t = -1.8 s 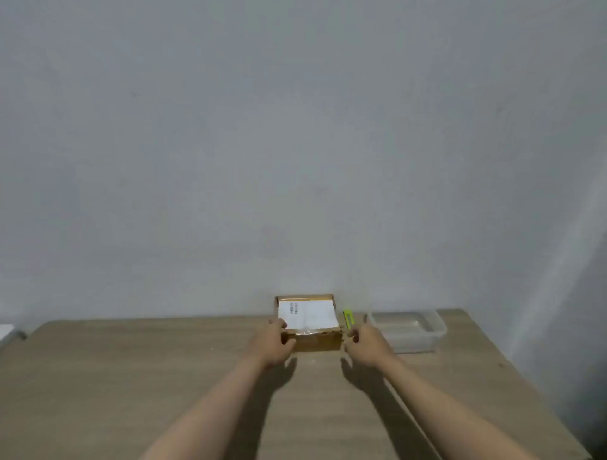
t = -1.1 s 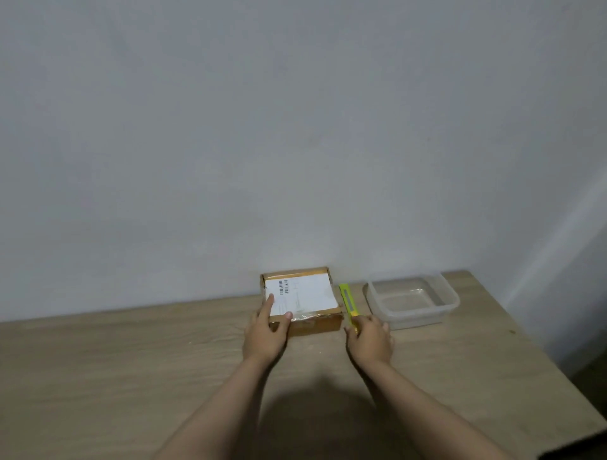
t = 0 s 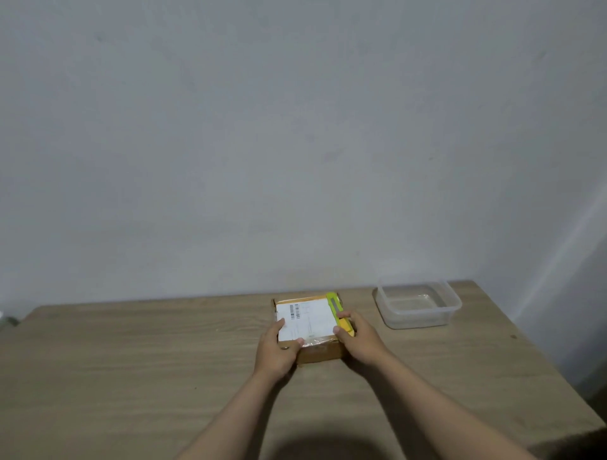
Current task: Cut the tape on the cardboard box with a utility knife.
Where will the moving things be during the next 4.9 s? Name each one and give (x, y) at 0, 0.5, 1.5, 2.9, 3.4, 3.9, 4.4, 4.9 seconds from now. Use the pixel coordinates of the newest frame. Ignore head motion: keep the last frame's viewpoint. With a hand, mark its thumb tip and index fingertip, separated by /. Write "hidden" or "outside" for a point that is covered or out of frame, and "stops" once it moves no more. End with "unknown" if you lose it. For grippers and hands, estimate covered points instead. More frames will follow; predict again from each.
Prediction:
cardboard box with white label: (308, 326) (322, 385) (329, 393) (327, 391) (325, 390) (329, 389) (334, 397) (350, 402)
yellow-green utility knife: (340, 314) (365, 382) (387, 384) (376, 381) (383, 403) (403, 390) (399, 391) (406, 394)
left hand: (302, 343)/(284, 323) (310, 412)/(290, 379) (322, 418)/(293, 383) (322, 416)/(287, 363) (321, 415)/(286, 363) (327, 405)/(287, 370) (311, 426)/(305, 362) (352, 456)/(321, 378)
right hand: (335, 329)/(337, 319) (359, 399)/(361, 387) (390, 397)/(383, 366) (383, 395)/(374, 379) (401, 417)/(380, 392) (414, 400)/(395, 372) (410, 399)/(390, 373) (413, 408)/(403, 376)

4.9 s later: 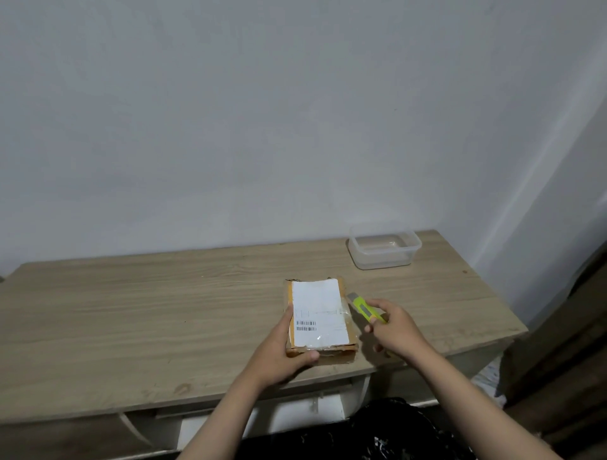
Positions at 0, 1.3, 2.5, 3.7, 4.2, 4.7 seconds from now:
cardboard box with white label: (320, 317) (320, 317) (325, 322) (349, 325) stops
yellow-green utility knife: (367, 310) (369, 314) (393, 327) (401, 320) (393, 313) (399, 331)
left hand: (320, 356)/(296, 303) (320, 351)/(293, 304) (290, 325)/(298, 298) (353, 356)/(317, 306) stops
right hand: (373, 320)/(366, 298) (373, 316)/(364, 298) (403, 335)/(391, 315) (408, 333)/(395, 313) (402, 331)/(392, 309) (409, 349)/(400, 337)

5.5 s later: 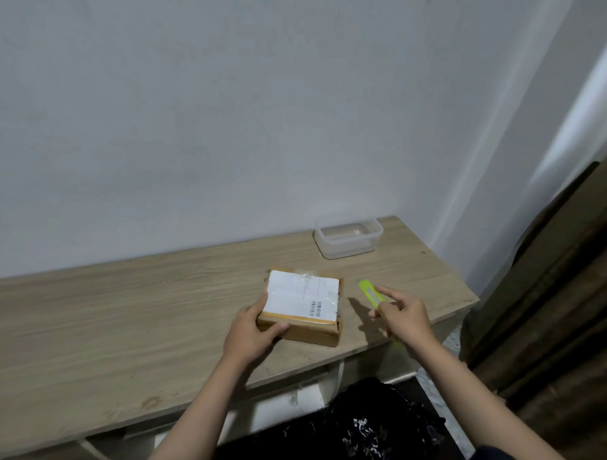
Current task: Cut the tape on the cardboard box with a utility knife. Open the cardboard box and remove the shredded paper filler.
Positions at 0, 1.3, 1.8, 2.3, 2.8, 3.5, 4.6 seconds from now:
cardboard box with white label: (303, 304) (266, 270) (254, 269) (254, 273) (265, 307) (266, 325) (266, 321)
yellow-green utility knife: (375, 298) (309, 255) (303, 250) stops
left hand: (289, 325)/(267, 295) (273, 291)/(233, 276) (246, 299)/(230, 275) (240, 306)/(233, 277) (244, 344)/(216, 305) (243, 361)/(218, 317) (247, 361)/(219, 318)
right hand: (380, 304)/(373, 285) (307, 257)/(306, 247) (301, 267)/(303, 252) (287, 267)/(286, 257) (287, 311)/(294, 292) (286, 270)/(291, 272) (275, 289)/(287, 262)

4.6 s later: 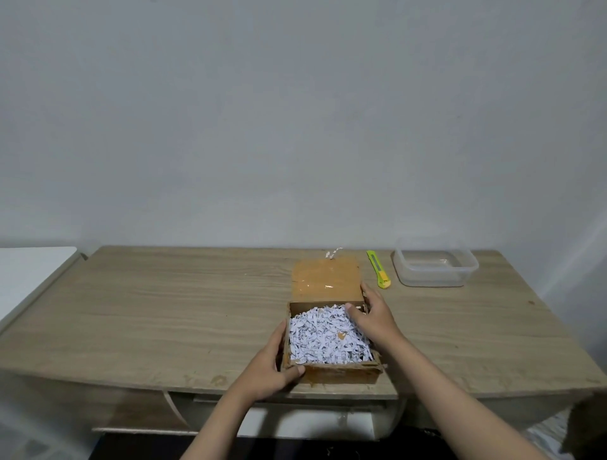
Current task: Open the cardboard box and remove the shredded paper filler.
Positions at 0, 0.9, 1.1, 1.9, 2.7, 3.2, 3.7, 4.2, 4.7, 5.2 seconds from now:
white shredded paper: (327, 336) (331, 333) (331, 332) (332, 335) (330, 333) (329, 332) (329, 322) (325, 308) (354, 285) (455, 311)
left hand: (306, 371)/(287, 320) (323, 353)/(316, 311) (311, 349)/(316, 313) (318, 358)/(320, 313) (322, 354)/(321, 321) (324, 351)/(324, 332) (322, 354)/(317, 313) (318, 339)/(316, 297) (348, 314)/(343, 275) (449, 339)/(437, 303)
right hand: (345, 306)/(361, 281) (331, 354)/(344, 309) (334, 357)/(339, 311) (330, 363)/(337, 315) (332, 358)/(333, 320) (320, 357)/(328, 319) (330, 350)/(332, 306) (334, 334)/(336, 287) (362, 312)/(362, 268) (465, 344)/(452, 293)

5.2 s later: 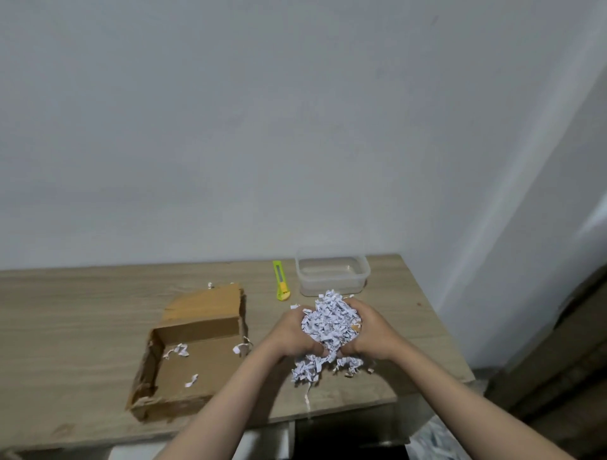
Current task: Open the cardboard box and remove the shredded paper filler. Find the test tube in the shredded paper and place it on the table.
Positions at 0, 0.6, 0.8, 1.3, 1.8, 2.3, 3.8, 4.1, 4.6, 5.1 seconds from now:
white shredded paper: (331, 324) (345, 328) (341, 327) (340, 332) (338, 330) (339, 324) (334, 327) (334, 328) stops
left hand: (323, 355)/(318, 316) (339, 345)/(328, 299) (335, 338)/(340, 309) (320, 343)/(319, 309) (323, 346)/(327, 321) (330, 349)/(339, 323) (325, 358)/(315, 327) (330, 363)/(318, 328) stops
right hand: (335, 359)/(334, 305) (353, 339)/(355, 299) (348, 337)/(343, 320) (365, 332)/(357, 321) (354, 341)/(351, 328) (348, 339)/(339, 333) (346, 350)/(342, 350) (325, 351)/(320, 338) (329, 348)/(320, 334) (334, 343)/(330, 334)

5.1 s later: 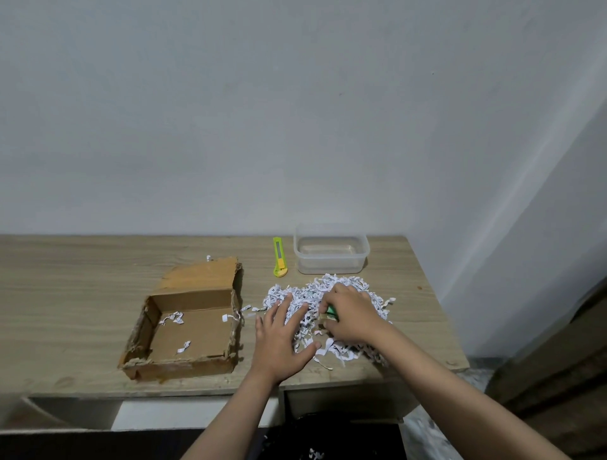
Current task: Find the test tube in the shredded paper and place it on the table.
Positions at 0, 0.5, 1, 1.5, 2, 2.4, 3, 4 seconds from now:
white shredded paper: (321, 305) (329, 316) (333, 318) (336, 312) (336, 312) (325, 311) (322, 315) (323, 319)
test tube pack with green wrap and cardboard: (328, 315) (329, 313) (349, 277) (391, 269) stops
left hand: (319, 340)/(307, 303) (321, 341)/(308, 304) (320, 342)/(308, 305) (322, 337)/(304, 295) (321, 335)/(300, 293) (321, 335)/(308, 296) (319, 335)/(295, 293) (315, 327)/(309, 304)
right hand: (323, 320)/(320, 311) (336, 303)/(341, 293) (368, 277)/(369, 256) (391, 286)/(396, 274) (389, 283)/(394, 275) (330, 301)/(325, 277) (339, 299)/(335, 296) (308, 292)/(303, 287)

